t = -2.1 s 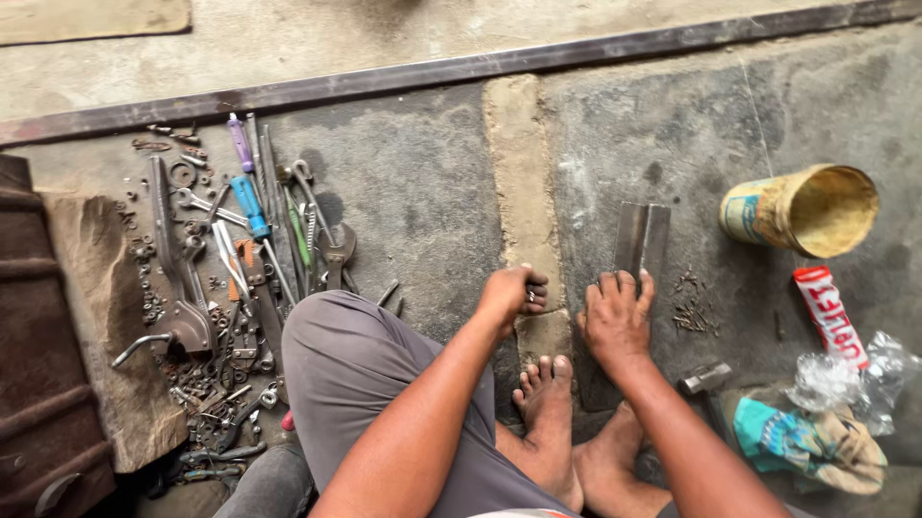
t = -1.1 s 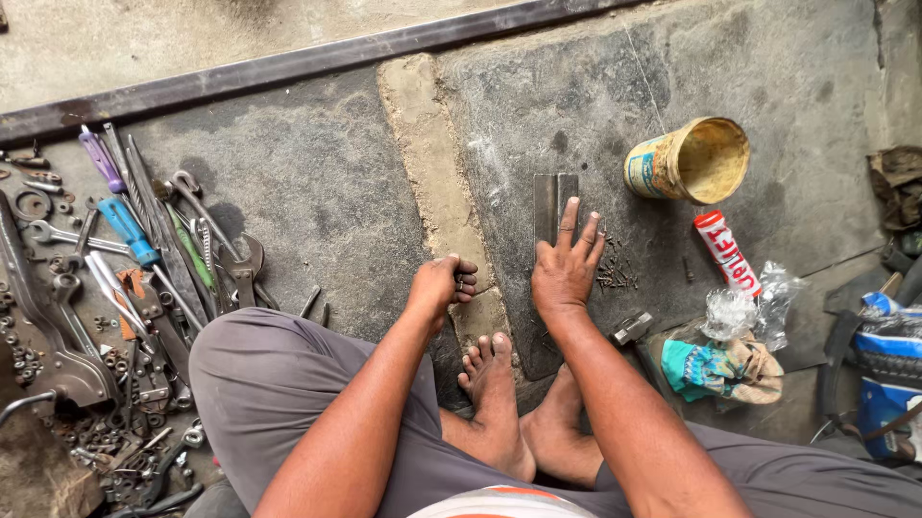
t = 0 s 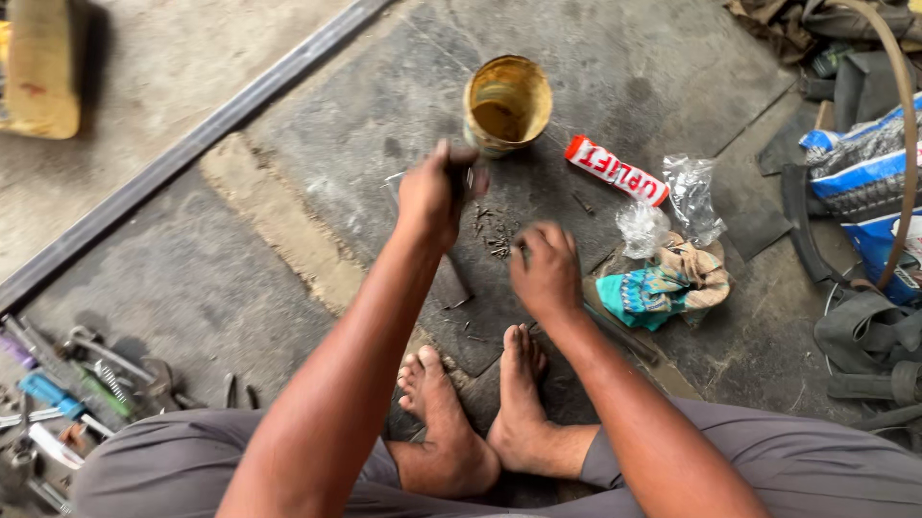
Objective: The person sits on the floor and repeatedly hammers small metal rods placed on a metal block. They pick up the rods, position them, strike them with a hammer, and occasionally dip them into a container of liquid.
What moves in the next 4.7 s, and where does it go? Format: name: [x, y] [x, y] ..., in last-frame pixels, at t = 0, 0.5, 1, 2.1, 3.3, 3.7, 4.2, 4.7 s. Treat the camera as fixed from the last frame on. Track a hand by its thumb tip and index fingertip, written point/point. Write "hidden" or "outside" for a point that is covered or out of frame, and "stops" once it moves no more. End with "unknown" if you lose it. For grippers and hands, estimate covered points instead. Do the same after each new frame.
small steel hammer: [605, 319] [605, 319] [605, 319] [605, 319] [567, 312] [567, 312] [459, 290] [440, 279]
left hand: [441, 145]/[465, 157] [547, 106]/[513, 103] [544, 149]/[532, 126] [428, 242]/[403, 242] [377, 262]/[397, 262] [381, 245]/[412, 243] stops
right hand: [513, 251]/[519, 243] [565, 251]/[569, 245] [503, 240]/[505, 223] [445, 246]/[448, 237] [540, 305]/[565, 279] [557, 310]/[562, 291] [451, 295]/[468, 282] [441, 292]/[456, 269]

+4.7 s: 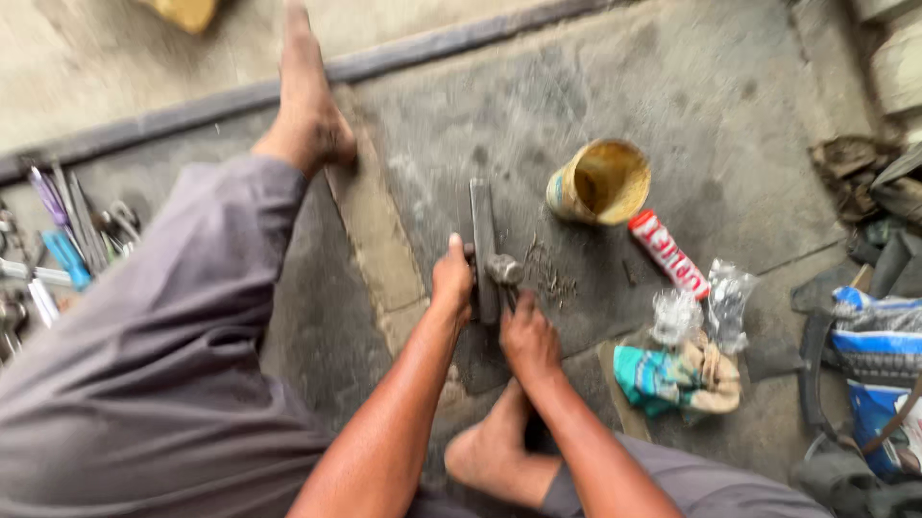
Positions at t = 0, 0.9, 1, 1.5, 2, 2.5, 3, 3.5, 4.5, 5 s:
small steel hammer: [513, 299] [503, 311] [498, 324] [533, 317] [532, 311] [545, 329] [511, 297] [593, 339] [593, 347] [593, 347]
left hand: [453, 247]/[481, 258] [459, 256]/[477, 264] [462, 249]/[480, 256] [494, 260]/[480, 256] [457, 250]/[479, 264] [493, 267]/[477, 259] [468, 245]/[482, 251] [493, 255]/[480, 253] [489, 255]/[480, 257] [471, 231]/[480, 248]
right hand: [504, 312]/[524, 296] [501, 323]/[518, 298] [501, 319]/[518, 297] [520, 311]/[534, 312] [513, 309]/[525, 294] [530, 314]/[544, 319] [505, 305]/[527, 286] [579, 341]/[585, 349] [496, 268]/[507, 266] [501, 261]/[505, 256]

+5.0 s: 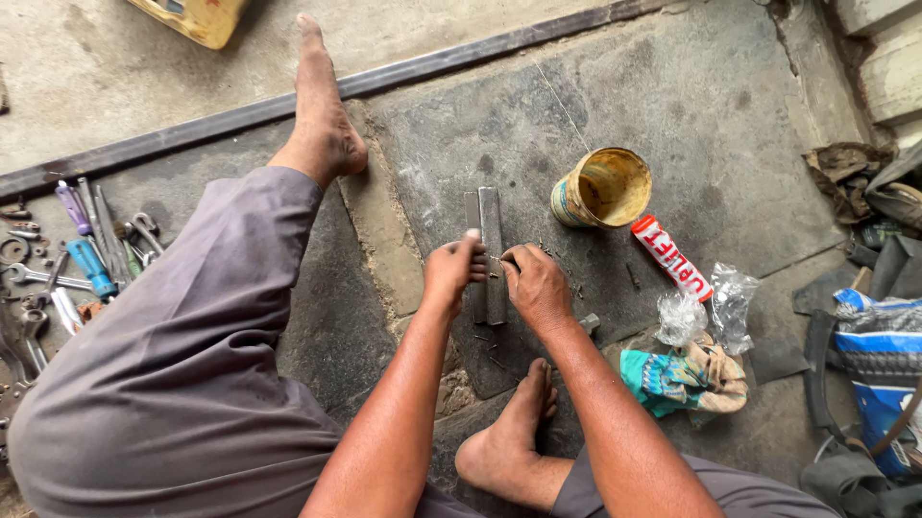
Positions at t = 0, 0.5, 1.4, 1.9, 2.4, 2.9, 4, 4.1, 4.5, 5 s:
left hand: [475, 234]/[483, 250] [500, 253]/[498, 265] [463, 261]/[472, 263] [459, 256]/[478, 266] [504, 207]/[527, 219] [657, 208]/[632, 189] [535, 247]/[533, 208] stops
right hand: [506, 263]/[510, 258] [504, 265]/[513, 260] [503, 295]/[509, 273] [486, 299]/[489, 277] [575, 325]/[586, 322] [632, 317]/[638, 315] [585, 301]/[587, 295] [598, 290]/[602, 278] [598, 274]/[601, 268] [581, 285]/[591, 279]

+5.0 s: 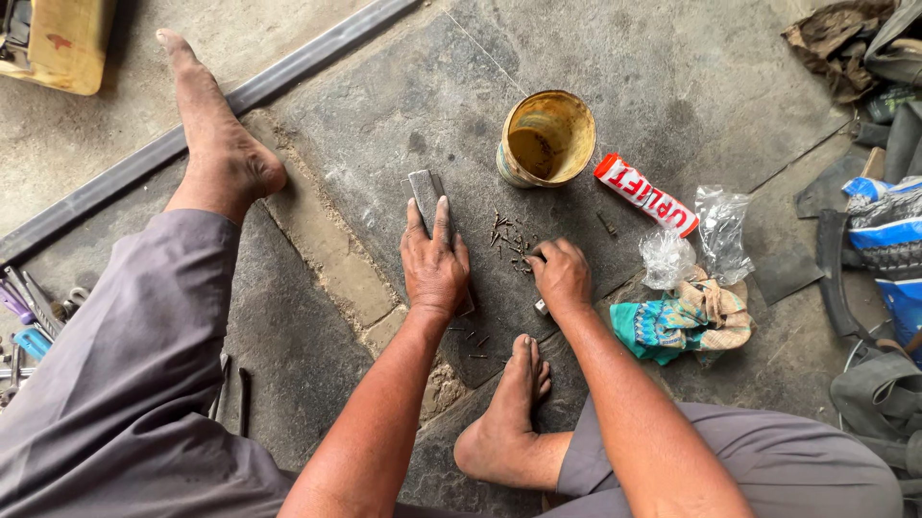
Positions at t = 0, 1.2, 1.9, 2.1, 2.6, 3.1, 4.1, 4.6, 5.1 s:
left hand: [456, 237]/[440, 196] [404, 258]/[412, 263] [394, 258]/[402, 261] [394, 258]/[400, 259] [399, 263]/[404, 266] [402, 264]/[408, 268] [406, 265]/[412, 269] [425, 251]/[430, 261] [421, 265]/[419, 266]
right hand: [528, 258]/[537, 250] [535, 252]/[540, 244] [600, 348]/[593, 328] [560, 318]/[563, 308] [510, 359]/[515, 349] [490, 352]/[495, 338] [475, 349]/[467, 334] [537, 294]/[541, 283] [539, 291]/[547, 283]

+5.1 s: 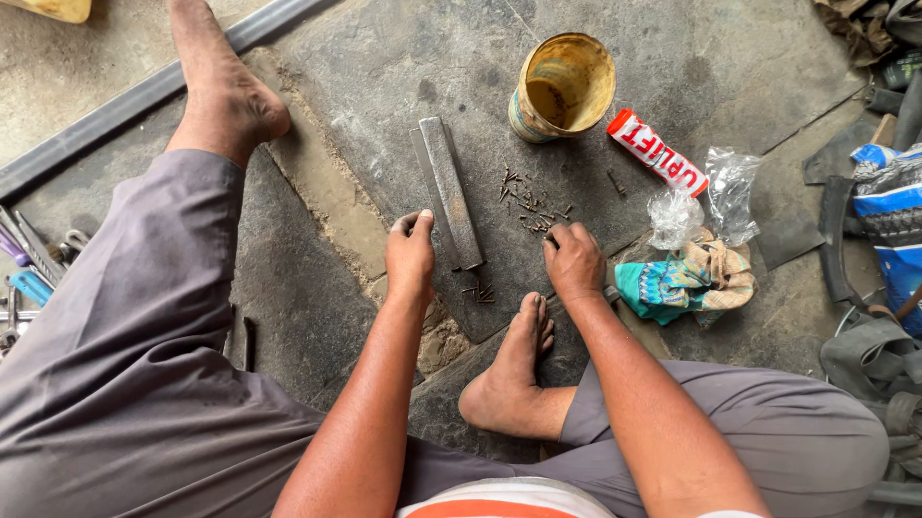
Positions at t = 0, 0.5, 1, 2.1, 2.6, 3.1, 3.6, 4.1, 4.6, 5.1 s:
small steel hammer: [614, 302] [614, 302] [614, 302] [614, 302] [614, 302] [614, 302] [614, 302] [620, 330] [637, 282] [468, 267]
small metal rod: hidden [492, 230] [464, 217] hidden [463, 193] [466, 188] [463, 211] stops
left hand: [427, 213]/[424, 215] [421, 209]/[427, 214] [417, 217]/[432, 220] [423, 218]/[438, 219] [426, 215]/[441, 217] [426, 219]/[440, 222] [422, 220]/[437, 222] [424, 214]/[442, 216] stops
right hand: [544, 245]/[553, 236] [487, 234]/[492, 224] [457, 219]/[460, 211] [453, 199]/[461, 188] [449, 164]/[448, 156] [461, 187]/[456, 182] [458, 218]/[458, 208] [605, 341]/[633, 325] [621, 272]/[636, 271] [474, 278]/[486, 245]

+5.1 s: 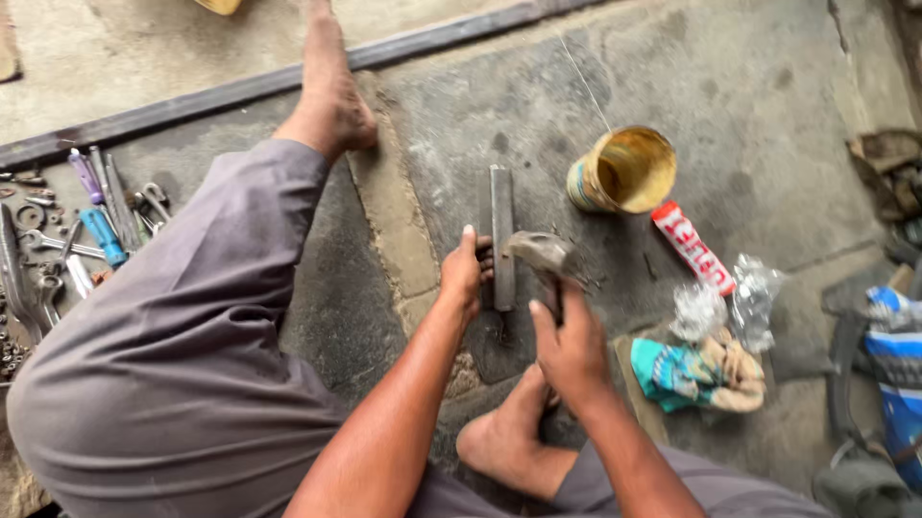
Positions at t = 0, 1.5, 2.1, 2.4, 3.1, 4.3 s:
small steel hammer: [553, 294] [548, 302] [579, 330] [588, 343] [588, 321] [588, 321]
left hand: [469, 229]/[493, 239] [496, 248]/[496, 243] [501, 252]/[497, 245] [489, 251]/[497, 248] [504, 245]/[503, 248] [497, 242]/[505, 247]
right hand: [539, 306]/[555, 279] [535, 296]/[545, 301] [563, 328]/[569, 334] [578, 338]/[592, 340] [520, 272]/[521, 247] [532, 267]/[526, 248]

